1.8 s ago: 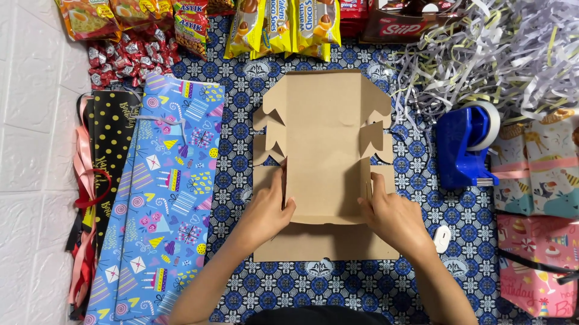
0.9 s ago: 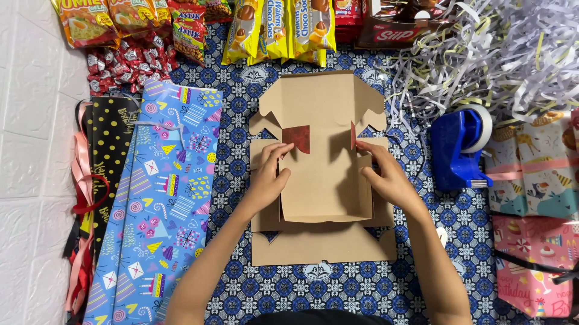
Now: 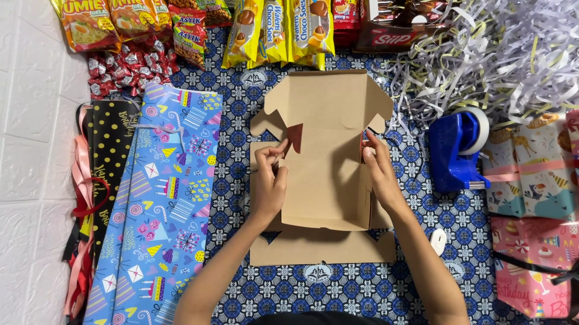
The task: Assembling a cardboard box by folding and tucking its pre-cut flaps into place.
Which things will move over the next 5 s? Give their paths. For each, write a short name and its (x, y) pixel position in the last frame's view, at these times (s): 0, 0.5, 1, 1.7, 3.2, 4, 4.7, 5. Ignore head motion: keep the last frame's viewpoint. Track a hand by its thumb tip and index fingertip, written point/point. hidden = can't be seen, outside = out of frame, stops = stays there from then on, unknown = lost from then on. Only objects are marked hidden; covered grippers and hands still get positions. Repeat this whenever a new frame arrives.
brown cardboard box with red outer flaps: (327, 152) (330, 171) (324, 168) (314, 165) (312, 172) (313, 178) stops
left hand: (282, 169)/(279, 155) (280, 156)/(286, 139) (282, 156)/(284, 177) (272, 160)/(262, 158) (293, 174)/(297, 163) (295, 174)/(299, 167) (288, 173)/(291, 164) (287, 173)/(288, 166)
right hand: (368, 150)/(369, 133) (366, 156)/(366, 154) (363, 159)/(356, 164) (382, 151)/(403, 146) (335, 171)/(332, 163) (320, 173)/(317, 162) (323, 168)/(324, 163) (328, 169)/(328, 166)

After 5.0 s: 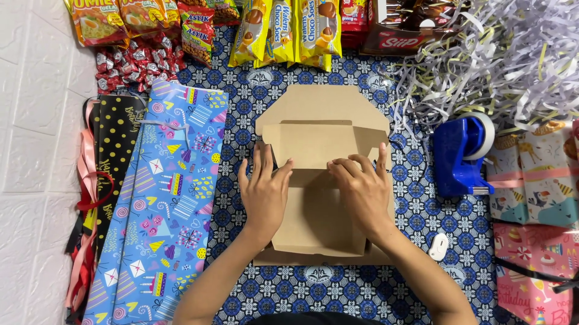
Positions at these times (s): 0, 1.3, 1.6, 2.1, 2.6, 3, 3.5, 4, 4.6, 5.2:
brown cardboard box with red outer flaps: (316, 179) (313, 180) (310, 180) (310, 179) (309, 177) (309, 177) (306, 168) (304, 169) (298, 176) (296, 177)
left hand: (290, 172)/(291, 165) (285, 173)/(290, 167) (286, 173)/(289, 168) (279, 170)/(282, 164) (277, 169)/(280, 163) (278, 169)/(280, 162) (270, 162)/(272, 156) (352, 243)/(347, 205) (347, 231)/(354, 219) (353, 229)/(352, 211)
right hand: (332, 170)/(331, 167) (304, 172)/(299, 167) (309, 170)/(308, 168) (344, 174)/(346, 161) (342, 167)/(343, 165) (337, 167)/(336, 165) (354, 176)/(360, 160) (357, 170)/(360, 175) (351, 176)/(353, 181) (352, 188)/(353, 184)

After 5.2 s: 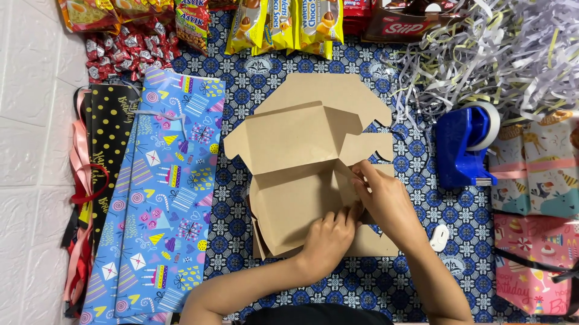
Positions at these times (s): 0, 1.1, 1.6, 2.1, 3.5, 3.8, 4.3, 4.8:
brown cardboard box with red outer flaps: (297, 170) (297, 160) (291, 157) (295, 161) (302, 163) (304, 163) (302, 169) (319, 155)
left hand: (355, 222)/(354, 204) (350, 213)/(347, 196) (351, 210)/(348, 191) (339, 217)/(344, 193) (355, 226)/(340, 184) (358, 224)/(342, 185) (262, 223)/(226, 199) (287, 193)/(264, 161)
right hand: (355, 181)/(356, 176) (352, 179)/(346, 168) (355, 175)/(342, 164) (351, 170)/(341, 152) (357, 177)/(355, 162) (358, 180)/(355, 154) (359, 176)/(354, 156) (371, 175)/(365, 150)

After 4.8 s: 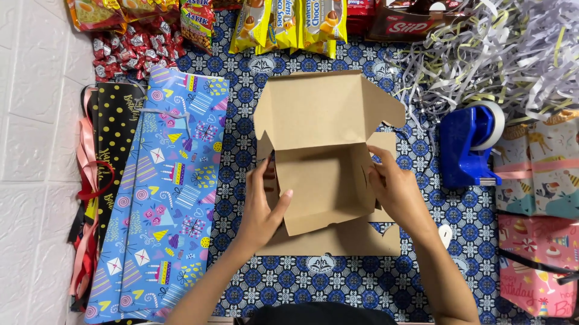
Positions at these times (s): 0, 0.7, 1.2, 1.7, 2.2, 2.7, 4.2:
brown cardboard box with red outer flaps: (321, 153) (332, 154) (328, 154) (328, 153) (332, 157) stops
left hand: (289, 191)/(267, 159) (297, 171)/(282, 146) (297, 185)/(274, 144) (279, 202)/(277, 182) (271, 196)/(276, 180) (273, 195)/(279, 177) (282, 193)/(284, 184)
right hand: (373, 174)/(368, 148) (374, 161)/(364, 152) (363, 167)/(361, 165) (288, 168)/(286, 165) (288, 159)/(291, 162) (285, 161)/(292, 165) (283, 177)/(289, 181)

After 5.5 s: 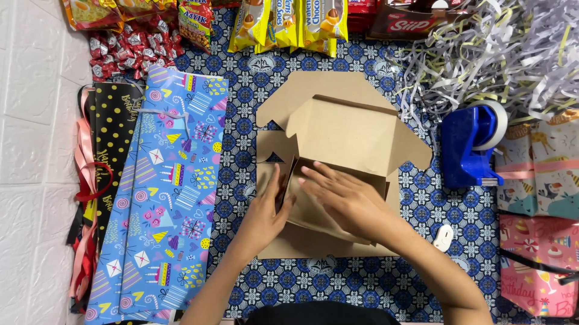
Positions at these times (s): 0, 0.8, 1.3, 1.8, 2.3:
brown cardboard box with red outer flaps: (343, 168) (335, 143) (328, 130) (327, 137) (327, 137)
left hand: (289, 196)/(276, 159) (310, 157)/(286, 133) (288, 123)/(276, 98) (288, 126)/(304, 118) (297, 141)/(289, 100)
right hand: (322, 198)/(301, 186) (374, 147)/(380, 123) (367, 120)/(373, 94) (364, 120)/(356, 113) (365, 137)/(372, 109)

